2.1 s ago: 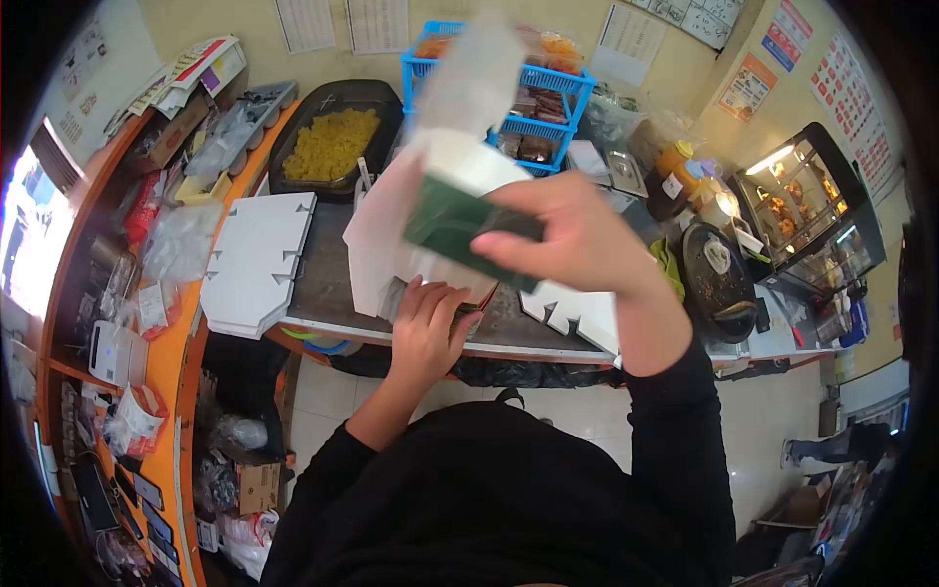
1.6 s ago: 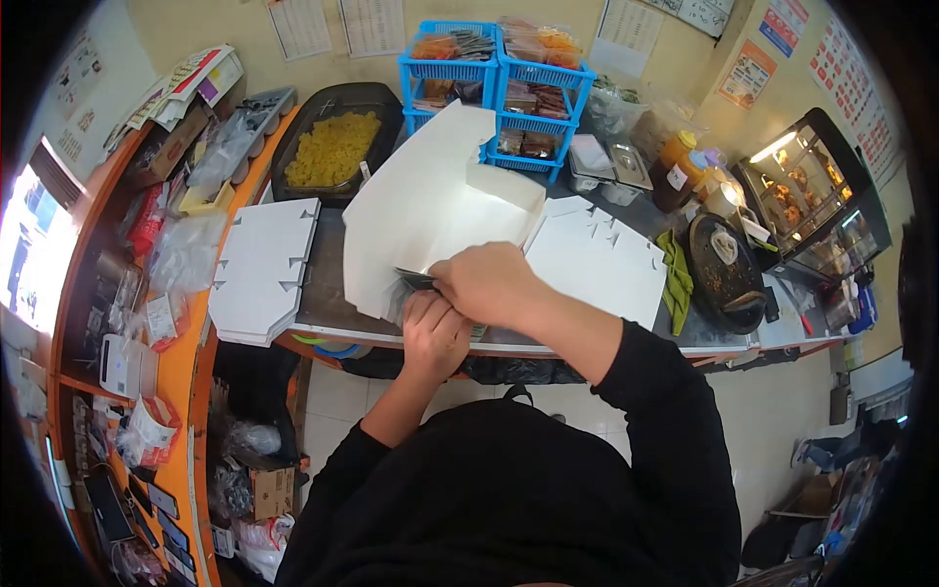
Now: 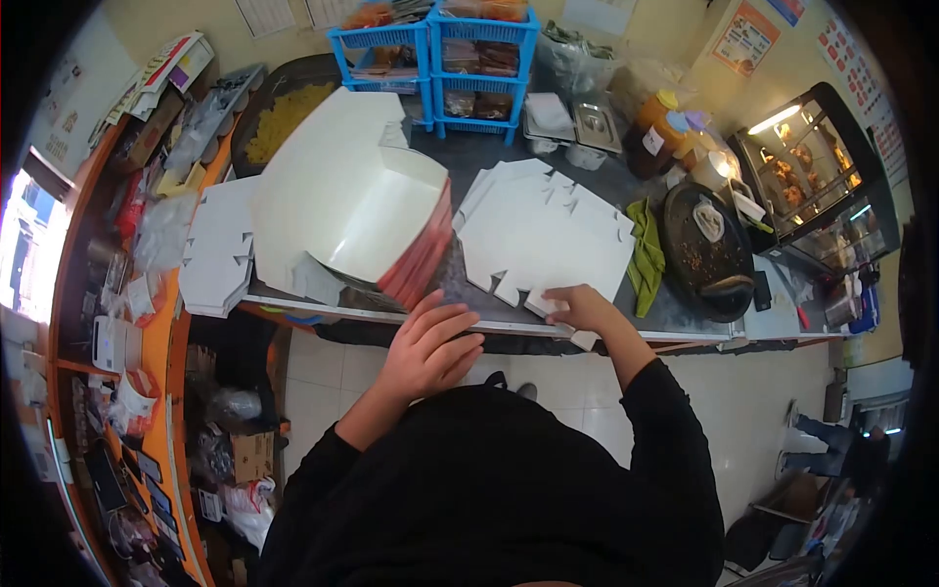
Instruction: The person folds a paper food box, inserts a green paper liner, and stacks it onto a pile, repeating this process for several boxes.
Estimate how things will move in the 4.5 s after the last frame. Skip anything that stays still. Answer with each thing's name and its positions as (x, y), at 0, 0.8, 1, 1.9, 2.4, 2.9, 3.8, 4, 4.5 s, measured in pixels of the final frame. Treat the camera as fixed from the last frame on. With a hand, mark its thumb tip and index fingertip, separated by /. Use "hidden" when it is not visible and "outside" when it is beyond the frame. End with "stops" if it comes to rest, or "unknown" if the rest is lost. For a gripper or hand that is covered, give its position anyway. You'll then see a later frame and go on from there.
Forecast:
red and green paper food box: (546, 242) (570, 291) (575, 304) (626, 283) (598, 270) (614, 283) (599, 298) (610, 349) (595, 374)
left hand: (477, 346)/(477, 335) (585, 307)/(582, 310) (607, 313)/(608, 318) (645, 272)/(649, 263) (676, 308)/(674, 302) (639, 325)/(631, 330) (649, 353)/(651, 327) (577, 325)/(578, 304) (565, 385)/(559, 391)
right hand: (549, 322)/(547, 297) (677, 325)/(672, 313) (656, 308)/(664, 300) (726, 394)/(700, 358) (703, 329)/(700, 302) (677, 273)/(669, 256) (660, 339)/(658, 304) (679, 364)/(676, 319) (655, 376)/(644, 338)

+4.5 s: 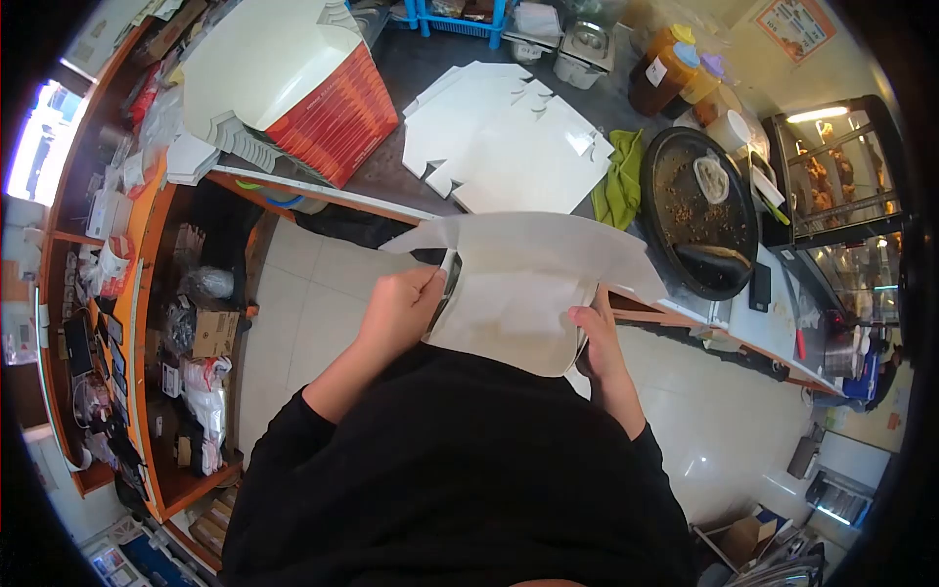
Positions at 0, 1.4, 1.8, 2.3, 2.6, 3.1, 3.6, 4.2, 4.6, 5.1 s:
red and green paper food box: (514, 293) (312, 114) (251, 86) (221, 35) (259, 51) (271, 60) (264, 58) (281, 49) stops
red and green paper food box: (503, 139) (503, 139) (503, 139) (503, 139) (503, 139) (503, 139) (503, 139) (496, 139) (490, 189) (549, 227)
stack of nested red paper boxes: (323, 120) (323, 120) (323, 120) (284, 119) (284, 115) (288, 125) (309, 121) (323, 110) stops
left hand: (442, 278)/(439, 286) (275, 225)/(257, 105) (276, 182)/(186, 94) (271, 144)/(268, 123) (269, 140)/(258, 132) (271, 140)/(264, 130) (274, 144)/(258, 135) (408, 197)/(404, 170) (498, 206)/(495, 206) (546, 234)/(543, 241)
right hand: (571, 310)/(577, 264) (331, 216)/(461, 93) (222, 180)/(259, 42) (183, 52)/(208, 34) (243, 98)/(255, 88) (244, 116)/(266, 126) (452, 183)/(470, 159) (525, 179)/(528, 179) (565, 219)/(569, 212) (576, 239)/(581, 236)

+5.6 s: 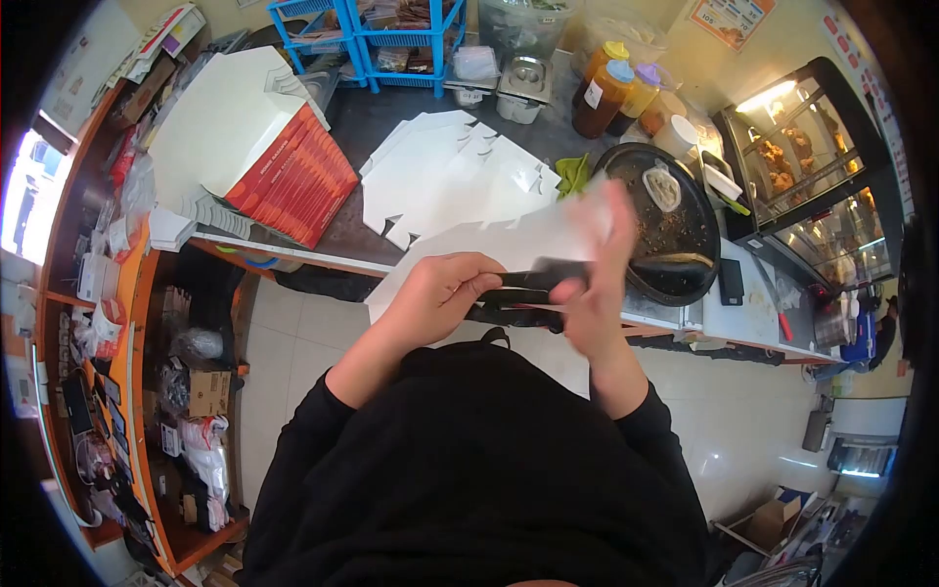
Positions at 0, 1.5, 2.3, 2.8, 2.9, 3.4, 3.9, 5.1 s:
red and green paper food box: (491, 271) (477, 293) (484, 233) (495, 200) (533, 217) (510, 239) (493, 224) (423, 252)
left hand: (491, 285)/(500, 284) (508, 314)/(512, 304) (451, 210)/(473, 200) (499, 262)/(512, 250) (480, 263)/(490, 259) (486, 285)/(489, 275) (500, 289)/(511, 270) (432, 249)/(434, 229)
right hand: (547, 263)/(582, 208) (528, 289)/(537, 224) (537, 318)/(509, 276) (555, 266)/(550, 220) (573, 233)/(566, 196) (525, 270)/(521, 262) (524, 270)/(548, 230) (498, 258)/(496, 257)

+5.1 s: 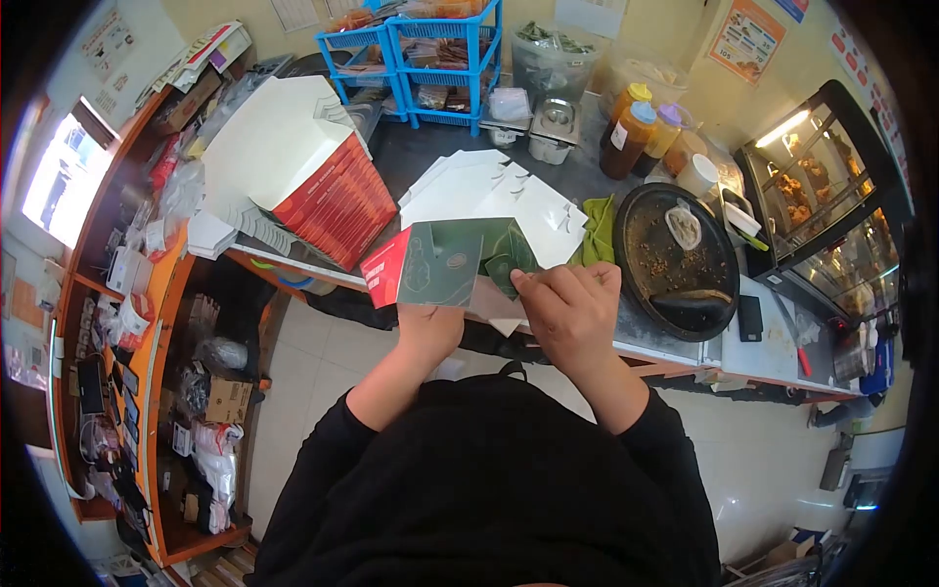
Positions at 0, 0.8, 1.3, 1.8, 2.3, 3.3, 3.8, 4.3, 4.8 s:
red and green paper food box: (462, 264) (498, 275) (479, 275) (474, 221) (377, 224) (290, 145) (277, 147) stops
red and green paper food box: (491, 198) (491, 198) (491, 198) (491, 198) (491, 198) (491, 198) (491, 198) (491, 198) (358, 237)
stack of nested red paper boxes: (326, 203) (326, 203) (326, 203) (326, 203) (326, 203) (307, 213) (309, 216) (327, 204) (327, 204)
left hand: (467, 273)/(469, 256) (481, 304)/(502, 287) (478, 290)/(504, 247) (481, 315)/(407, 231) (389, 283)/(282, 240) (291, 227)/(279, 216) (295, 232)/(286, 219) (278, 276)/(269, 268) (374, 303)/(369, 286)
right hand: (525, 283)/(524, 281) (525, 287)/(528, 263) (507, 305)/(509, 284) (462, 251)/(482, 203) (335, 243)/(346, 249) (257, 194)/(265, 183) (243, 194)/(259, 187) (481, 303)/(486, 274) (492, 245)/(496, 244)

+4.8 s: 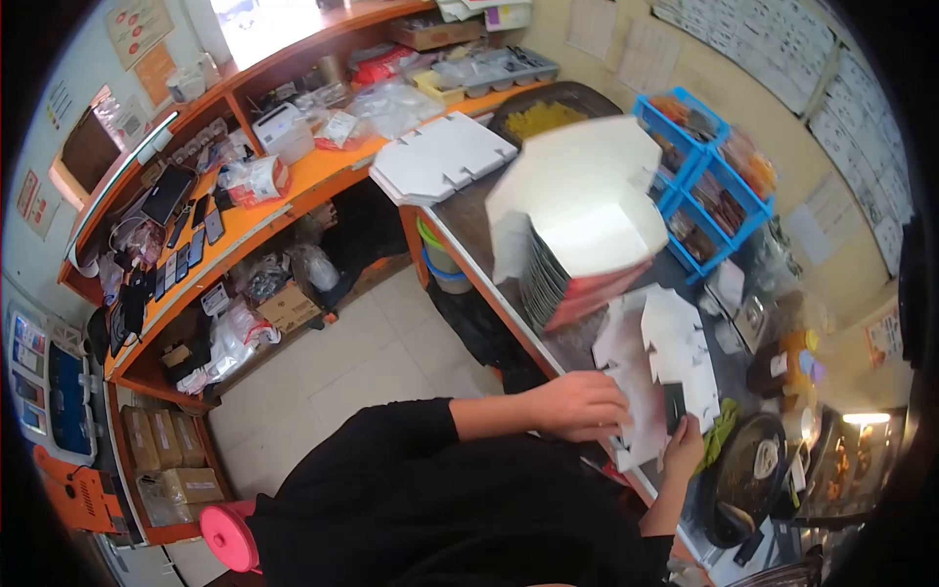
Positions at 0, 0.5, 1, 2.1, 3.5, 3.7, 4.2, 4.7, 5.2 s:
red and green paper food box: (653, 382) (655, 446) (670, 451) (703, 417) (658, 420) (670, 405) (637, 446) (618, 453) (678, 383)
left hand: (615, 432)/(627, 421) (651, 440)/(648, 448) (674, 440)/(673, 445) (688, 424)/(696, 426) (633, 446)/(638, 436) (638, 462)/(649, 446) (621, 378)/(616, 373) (596, 397)/(592, 389) (636, 339)/(638, 348)
right hand: (678, 414)/(678, 412) (696, 505)/(705, 487) (687, 474)/(699, 473) (679, 467)/(705, 449) (655, 448)/(673, 445) (659, 443)/(669, 438) (651, 504)/(673, 468) (656, 492)/(666, 458) (613, 390)/(662, 357)

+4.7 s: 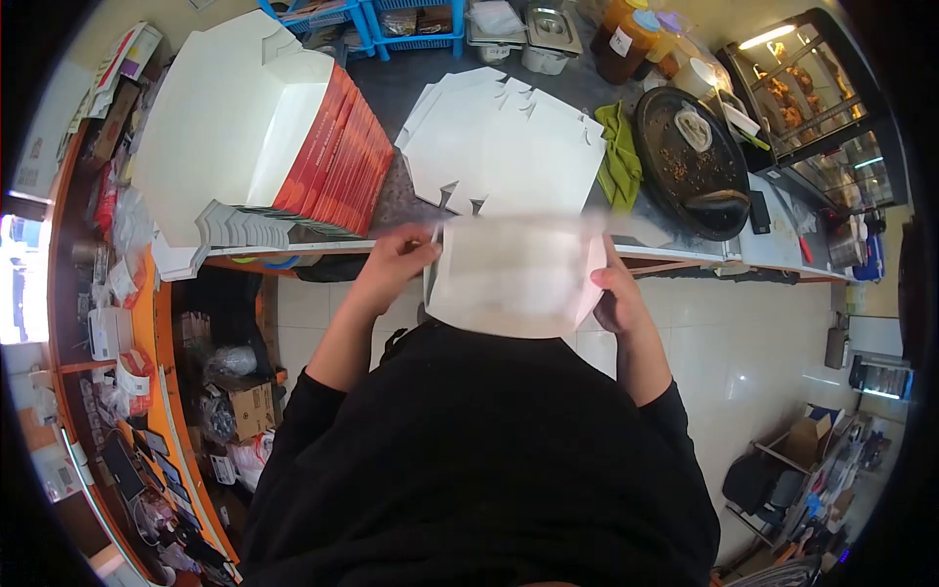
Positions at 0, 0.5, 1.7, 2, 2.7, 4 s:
red and green paper food box: (516, 271) (479, 167) (247, 119) (228, 124) (243, 118) (243, 118)
red and green paper food box: (502, 144) (502, 144) (502, 144) (502, 144) (498, 150) (591, 204)
stack of nested red paper boxes: (320, 161) (320, 161) (281, 199) (264, 200) (320, 163) (320, 163)
left hand: (437, 248)/(434, 241) (379, 181)/(405, 178) (279, 211)/(267, 208) (285, 213)/(275, 208) (411, 248)/(392, 242) (535, 254)/(541, 259)
right hand: (594, 273)/(576, 225) (405, 254)/(413, 170) (238, 199)/(258, 184) (209, 216)/(210, 183) (523, 189)/(523, 186) (714, 171)/(703, 143)

